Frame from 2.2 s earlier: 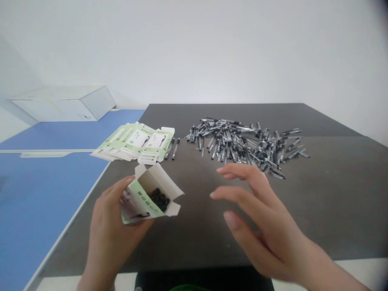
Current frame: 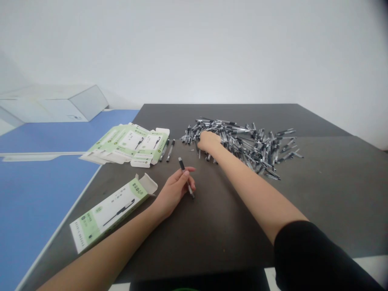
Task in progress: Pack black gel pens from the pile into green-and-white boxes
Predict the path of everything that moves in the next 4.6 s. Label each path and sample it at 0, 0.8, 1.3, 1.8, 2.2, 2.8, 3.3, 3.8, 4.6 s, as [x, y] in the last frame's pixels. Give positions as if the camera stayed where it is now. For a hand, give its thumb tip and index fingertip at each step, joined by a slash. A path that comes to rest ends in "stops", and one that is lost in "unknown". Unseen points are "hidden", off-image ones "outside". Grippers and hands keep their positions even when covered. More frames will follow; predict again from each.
clear pen barrel with black grip: [187, 178] [198, 184] [197, 186] [197, 188] [199, 190] [199, 190] [198, 189] [190, 181] [195, 184]
thin black ink refill: hidden [216, 144] [219, 148] [225, 151] [227, 153] [230, 152] [209, 169] hidden hidden
left hand: [191, 169]/[195, 170] [201, 185]/[208, 181] [202, 187]/[208, 182] [203, 189]/[209, 186] [204, 191]/[211, 187] [204, 191]/[211, 187] [204, 191]/[209, 193] [195, 178]/[200, 183] [200, 183]/[204, 190]
right hand: [201, 146]/[202, 140] [213, 141]/[214, 146] [215, 145]/[216, 151] [221, 149]/[221, 157] [223, 150]/[221, 159] [227, 149]/[226, 159] [207, 168]/[208, 174] [227, 151]/[217, 151] [207, 157]/[207, 159]

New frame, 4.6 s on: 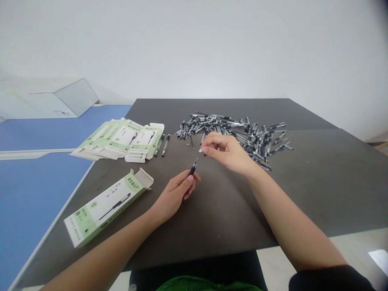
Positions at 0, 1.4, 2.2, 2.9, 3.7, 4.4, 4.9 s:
clear pen barrel with black grip: [190, 177] [185, 176] [189, 180] [188, 178] [188, 171] [188, 173] [193, 168]
small silver pen tip: [201, 150] [193, 166] [197, 167] [206, 154] [206, 152] [205, 152] [213, 146]
left hand: [195, 175]/[199, 182] [194, 175]/[192, 177] [194, 176]/[197, 184] [189, 170]/[198, 185] [188, 171]/[192, 180] [189, 177]/[191, 187] [166, 181]/[170, 166]
right hand: [201, 149]/[201, 152] [193, 165]/[194, 167] [190, 175]/[199, 172] [197, 157]/[204, 161] [199, 151]/[205, 158] [198, 153]/[202, 159] [206, 146]/[211, 154]

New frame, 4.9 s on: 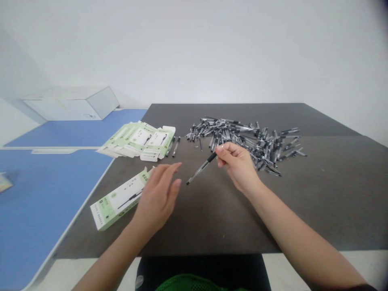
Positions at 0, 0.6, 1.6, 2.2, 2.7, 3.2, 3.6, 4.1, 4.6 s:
open green-and-white pen box: [121, 200] [141, 190] [144, 186] [138, 189] stops
clear pen barrel with black grip: [202, 167] [196, 157] [215, 160] [192, 178] [173, 170] [174, 173] [173, 172] [179, 175] [184, 177]
small silver pen tip: [221, 148] [218, 144] [255, 137] [198, 157] [175, 150] [178, 153] [177, 152] [185, 155] [192, 159]
clear pen cap with black clip: hidden hidden hidden hidden hidden hidden hidden [197, 144] [193, 151]
left hand: [177, 177]/[181, 165] [141, 202]/[131, 183] [145, 196]/[135, 176] [191, 186]/[197, 188] [178, 171]/[180, 181] [177, 173]/[181, 183] [177, 173]/[180, 182] [180, 176]/[184, 186] [186, 179]/[189, 188]
right hand: [215, 147]/[219, 155] [209, 145]/[211, 148] [237, 139]/[241, 149] [189, 162]/[199, 166] [194, 137]/[190, 136] [196, 137]/[192, 137] [194, 139]/[196, 136] [195, 140]/[194, 140] [189, 145]/[194, 145]

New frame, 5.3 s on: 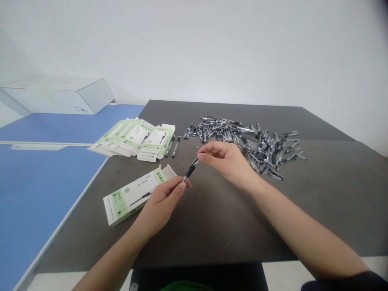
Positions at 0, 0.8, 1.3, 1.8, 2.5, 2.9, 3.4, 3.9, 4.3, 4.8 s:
open green-and-white pen box: [136, 195] [146, 187] [147, 187] [140, 184] [134, 184] [125, 192] stops
clear pen barrel with black grip: [185, 179] [191, 160] [160, 174] hidden hidden hidden [203, 170] [205, 174] [208, 174] [206, 170]
clear pen cap with black clip: [196, 162] [213, 148] [174, 158] hidden hidden hidden hidden hidden hidden hidden
small silver pen tip: hidden hidden hidden hidden hidden hidden [239, 164] [235, 158] [230, 153] [219, 151]
left hand: [186, 182]/[190, 189] [155, 196]/[140, 170] [158, 201]/[134, 174] [148, 198]/[122, 171] [147, 184]/[131, 169] [171, 182]/[172, 172] [209, 163]/[211, 175] [209, 170]/[212, 181] [213, 172]/[216, 181] [213, 169]/[215, 175]
right hand: [194, 157]/[197, 157] [213, 145]/[216, 145] [175, 157]/[173, 159] [198, 168]/[172, 162] [231, 153]/[237, 159] [236, 160]/[240, 167] [244, 160]/[238, 161] [235, 165]/[232, 166] [228, 155]/[229, 154] [221, 151]/[219, 151]

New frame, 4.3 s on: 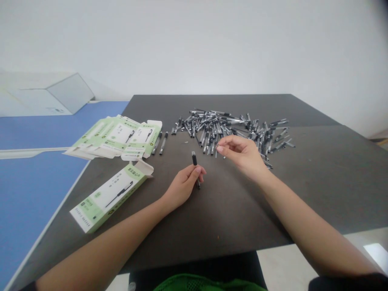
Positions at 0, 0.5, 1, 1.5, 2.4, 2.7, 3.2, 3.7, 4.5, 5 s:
clear pen barrel with black grip: [196, 170] [195, 166] [146, 146] [148, 144] [153, 153] [154, 150] [171, 165] [172, 165] [195, 183] [194, 182]
small silver pen tip: [217, 146] [205, 146] hidden hidden hidden hidden hidden hidden hidden hidden
thin black ink refill: hidden hidden hidden hidden hidden [193, 137] [196, 167] [196, 152] [232, 135] [221, 141]
left hand: [202, 167]/[206, 176] [201, 164]/[204, 171] [152, 137]/[156, 146] [154, 140]/[159, 149] [157, 148]/[166, 156] [169, 150]/[167, 150] [187, 155]/[182, 169] [183, 155]/[186, 169] [206, 182]/[202, 195] [207, 181]/[204, 194]
right hand: [215, 149]/[216, 148] [206, 146]/[205, 146] [193, 133]/[186, 132] [186, 125]/[182, 123] [197, 142]/[197, 139] [200, 145]/[206, 148] [207, 167]/[218, 169] [198, 143]/[198, 157] [234, 126]/[227, 142] [218, 139]/[210, 152]

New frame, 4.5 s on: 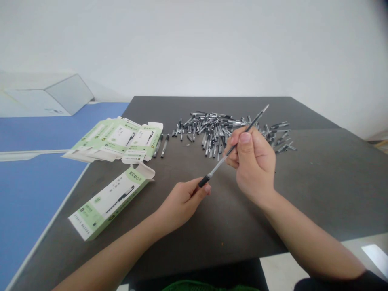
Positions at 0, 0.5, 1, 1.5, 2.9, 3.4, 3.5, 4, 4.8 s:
clear pen barrel with black grip: [198, 188] [197, 187] [194, 178] [186, 177] [199, 183] [200, 184] [200, 184] [201, 186] [197, 181]
small silver pen tip: hidden hidden [227, 145] [230, 135] [217, 165] [217, 167] [217, 167] [219, 171] [206, 168]
thin black ink refill: [239, 141] [227, 146] [202, 155] [193, 150] [212, 167] hidden hidden hidden hidden
left hand: [210, 187]/[205, 200] [211, 186]/[207, 199] [200, 173]/[205, 191] [192, 168]/[198, 186] [206, 181]/[207, 198] [207, 182]/[207, 199] [207, 183]/[207, 200] [209, 185]/[208, 204] [201, 175]/[204, 189]
right hand: [242, 131]/[232, 147] [224, 144]/[215, 157] [225, 150]/[213, 141] [225, 132]/[220, 140] [218, 166]/[217, 166] [216, 169]/[217, 168] [216, 170]/[217, 168] [219, 172]/[221, 173] [203, 167]/[207, 169]

